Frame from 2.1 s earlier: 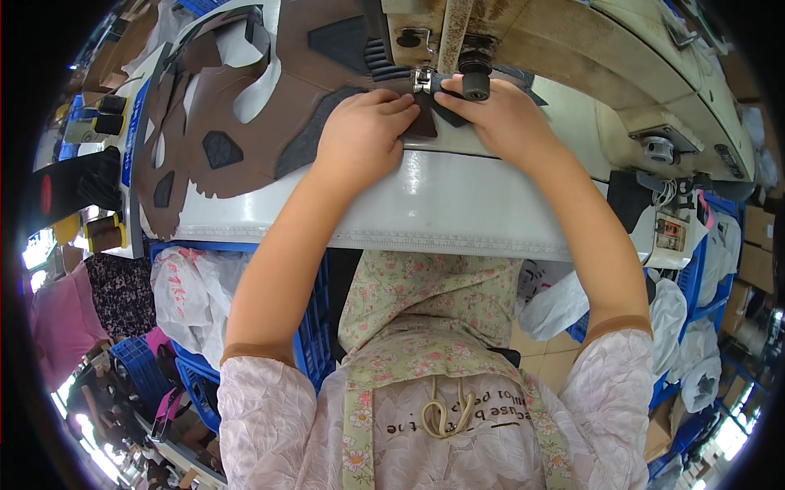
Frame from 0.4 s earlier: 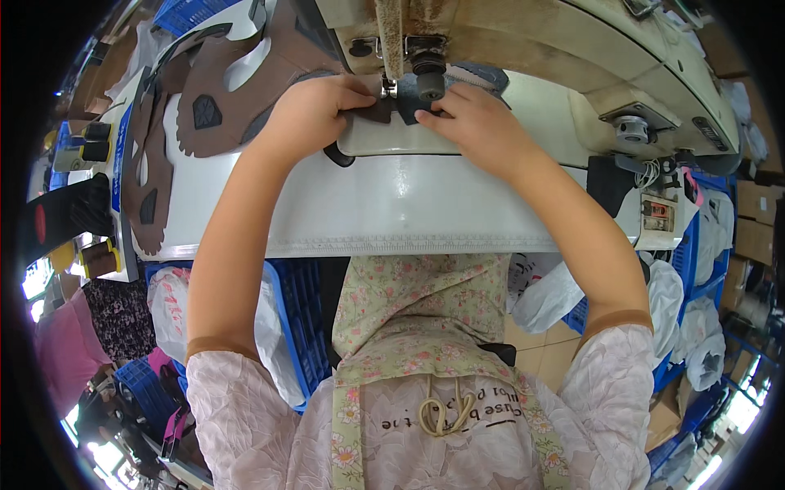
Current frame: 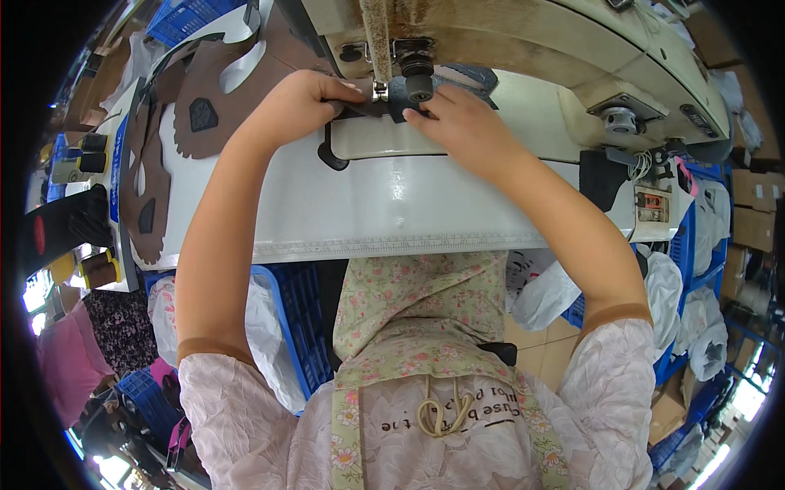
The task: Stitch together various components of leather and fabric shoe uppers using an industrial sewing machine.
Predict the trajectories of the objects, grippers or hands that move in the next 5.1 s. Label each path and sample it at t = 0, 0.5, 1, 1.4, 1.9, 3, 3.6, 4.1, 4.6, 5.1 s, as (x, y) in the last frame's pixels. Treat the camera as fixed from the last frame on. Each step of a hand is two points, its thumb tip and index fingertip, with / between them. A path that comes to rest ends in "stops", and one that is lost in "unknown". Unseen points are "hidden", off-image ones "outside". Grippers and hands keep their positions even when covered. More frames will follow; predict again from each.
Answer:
left hand: (322, 109)/(356, 95) (334, 105)/(362, 91) (324, 114)/(360, 97) (323, 116)/(361, 96) (327, 112)/(365, 91) (336, 94)/(362, 82) (334, 103)/(365, 87) stops
right hand: (422, 128)/(415, 117) (414, 123)/(415, 114) (416, 124)/(415, 113) (418, 123)/(418, 114) (411, 118)/(415, 114) (395, 102)/(398, 93) (404, 111)/(406, 104) (407, 115)/(409, 112) stops

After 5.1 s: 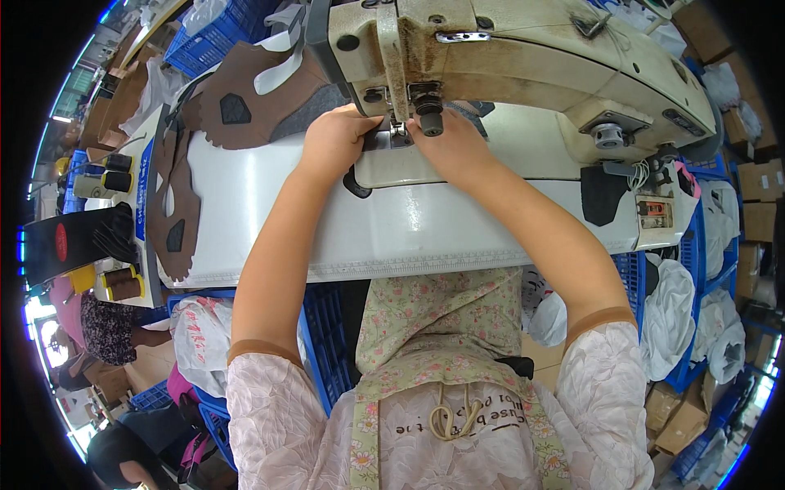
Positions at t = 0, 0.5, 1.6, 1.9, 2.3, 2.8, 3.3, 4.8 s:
brown leather shoe upper with black patches: (302, 83) (291, 95) (270, 103) (274, 108) (290, 104) (287, 117) (275, 115) (263, 110)
orange thread snips: (655, 213) hidden (641, 204) (648, 211) (599, 221) (354, 134) (429, 203) (379, 121)
left hand: (354, 134)/(382, 119) (346, 138)/(373, 120) (331, 133)/(348, 119) (336, 133)/(356, 117) (357, 132)/(378, 117) (397, 155)/(394, 139) (359, 129)/(365, 113) (337, 112)/(342, 87)
right hand: (422, 145)/(423, 142) (688, 145)/(704, 136) (660, 206)/(658, 199) (647, 213)/(649, 207) (622, 209)/(612, 198) (328, 146)/(406, 74) (382, 198)/(384, 149) (379, 95)/(358, 97)

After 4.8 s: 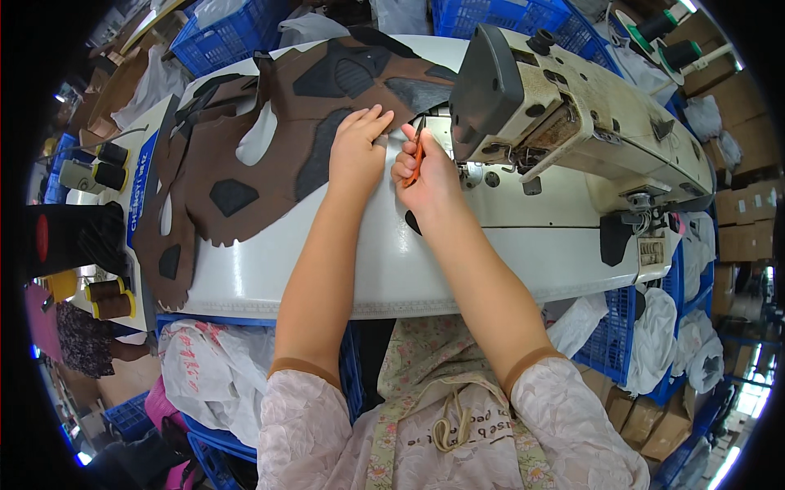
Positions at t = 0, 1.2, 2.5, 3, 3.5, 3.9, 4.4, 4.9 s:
brown leather shoe upper with black patches: (298, 122) hidden (256, 440) (261, 421) (260, 403) (261, 405) (284, 419) (296, 393)
orange thread snips: (415, 153) (498, 354) (409, 404) (376, 411) (375, 415) (372, 415) (352, 417) (372, 409)
right hand: (428, 129)/(405, 127) (477, 360)/(437, 313) (411, 392)/(397, 386) (378, 403)/(359, 395) (372, 407)/(355, 400) (372, 407)/(355, 400) (376, 400)/(350, 409) (412, 399)/(376, 396)

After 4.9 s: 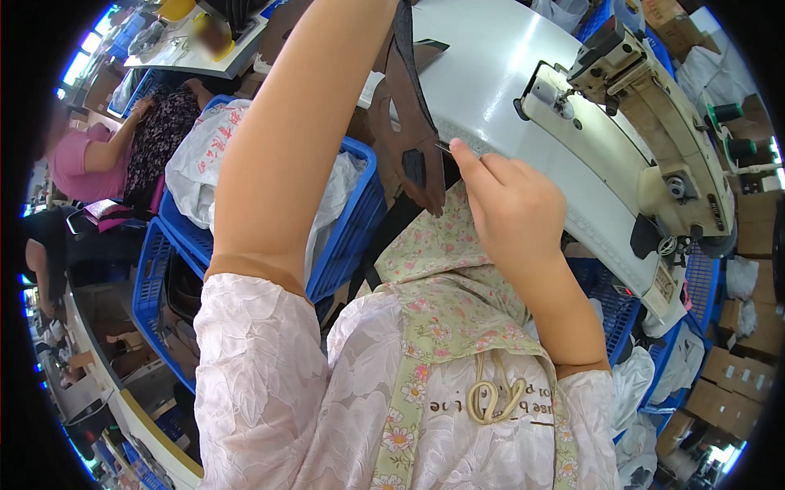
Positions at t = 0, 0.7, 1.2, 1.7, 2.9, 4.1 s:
brown leather shoe upper with black patches: (404, 92) (388, 89) (74, 289) (173, 323) hidden hidden
brown leather shoe upper with black trim: (282, 31) (282, 31) (282, 31) (282, 31) (423, 24) (701, 251)
orange thread snips: (451, 151) (424, 183) (413, 206) (428, 194) (664, 284) (664, 284)
single black fabric patch: (645, 236) (645, 236) (645, 236) (645, 236) (645, 236) (582, 171)
right hand: (477, 185)/(458, 149) (460, 201)/(436, 168) (435, 218)/(420, 187) (435, 216)/(426, 183) (642, 256)/(643, 266) (509, 165)/(513, 159)

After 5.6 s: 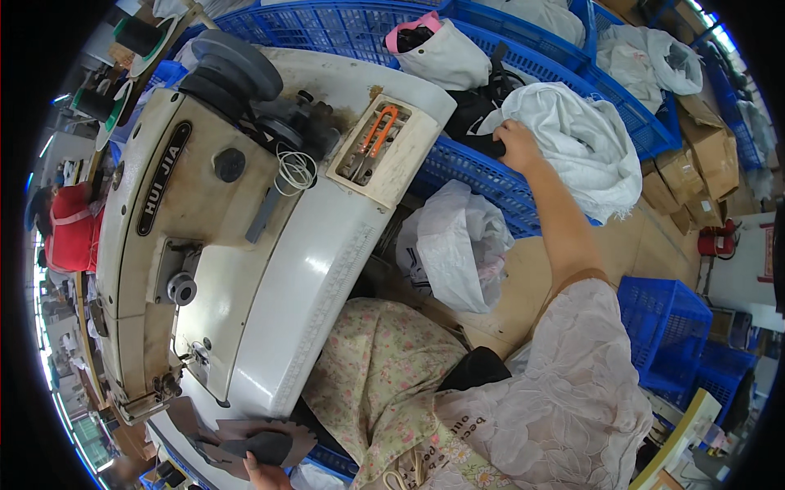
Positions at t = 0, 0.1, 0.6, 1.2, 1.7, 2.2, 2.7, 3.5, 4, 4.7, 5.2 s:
brown leather shoe upper with black trim: (239, 443) (240, 445) (237, 448) (221, 471) outside (215, 485) (220, 452) (217, 434) (213, 436) (217, 431) (216, 429)
single black fabric patch: (260, 446) (261, 447) (260, 451) (259, 462) (259, 464) (283, 443) (238, 418) (229, 388) (231, 385) stops
stack of black fabric patches: (486, 142) (489, 142) (510, 132) (302, 259) (295, 230) (281, 254) stops
left hand: (244, 457)/(246, 440) (244, 456)/(247, 439) (248, 455)/(248, 438) (256, 454)/(251, 438) (260, 454)/(251, 436) (271, 449)/(263, 435) (227, 415)/(220, 400) (234, 401)/(223, 383) stops
right hand: (501, 159)/(494, 138) (504, 158)/(499, 136) (515, 147)/(522, 133) (312, 262)/(318, 226) (297, 229)/(322, 196) (268, 405)/(247, 381) (246, 360)/(221, 346) (262, 383)/(234, 360) (254, 395)/(224, 373) (253, 393)/(225, 367) (252, 391)/(224, 366)

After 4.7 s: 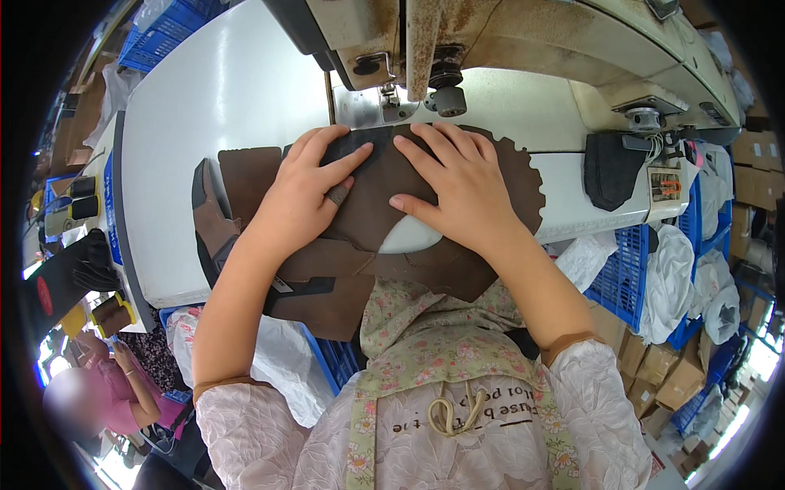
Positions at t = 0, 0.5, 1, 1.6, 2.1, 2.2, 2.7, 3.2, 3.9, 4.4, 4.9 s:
brown leather shoe upper with black trim: (368, 214) (369, 211) (374, 204) (373, 193) (375, 192) (375, 192) (370, 201) (373, 193) (372, 192) (378, 192) (384, 192)
single black fabric patch: (347, 157) (349, 154) (352, 143) (350, 130) (354, 128) (353, 128) (358, 122) (353, 122) (355, 120) (349, 124) (348, 127)
left hand: (343, 179)/(367, 148) (338, 180)/(367, 150) (333, 169)/(368, 138) (333, 154)/(366, 123) (328, 160)/(367, 124) (329, 160)/(366, 124) (353, 142)/(371, 115) (339, 149)/(370, 121) (334, 149)/(370, 119) (332, 160)/(366, 130) (345, 168)/(370, 131)
right hand: (400, 200)/(406, 142) (401, 198)/(407, 139) (405, 183)/(416, 123) (404, 170)/(426, 129) (405, 172)/(429, 131) (404, 170)/(428, 129) (408, 162)/(416, 102) (405, 164)/(413, 109) (404, 165)/(414, 111) (411, 159)/(420, 116) (419, 147)/(422, 106)

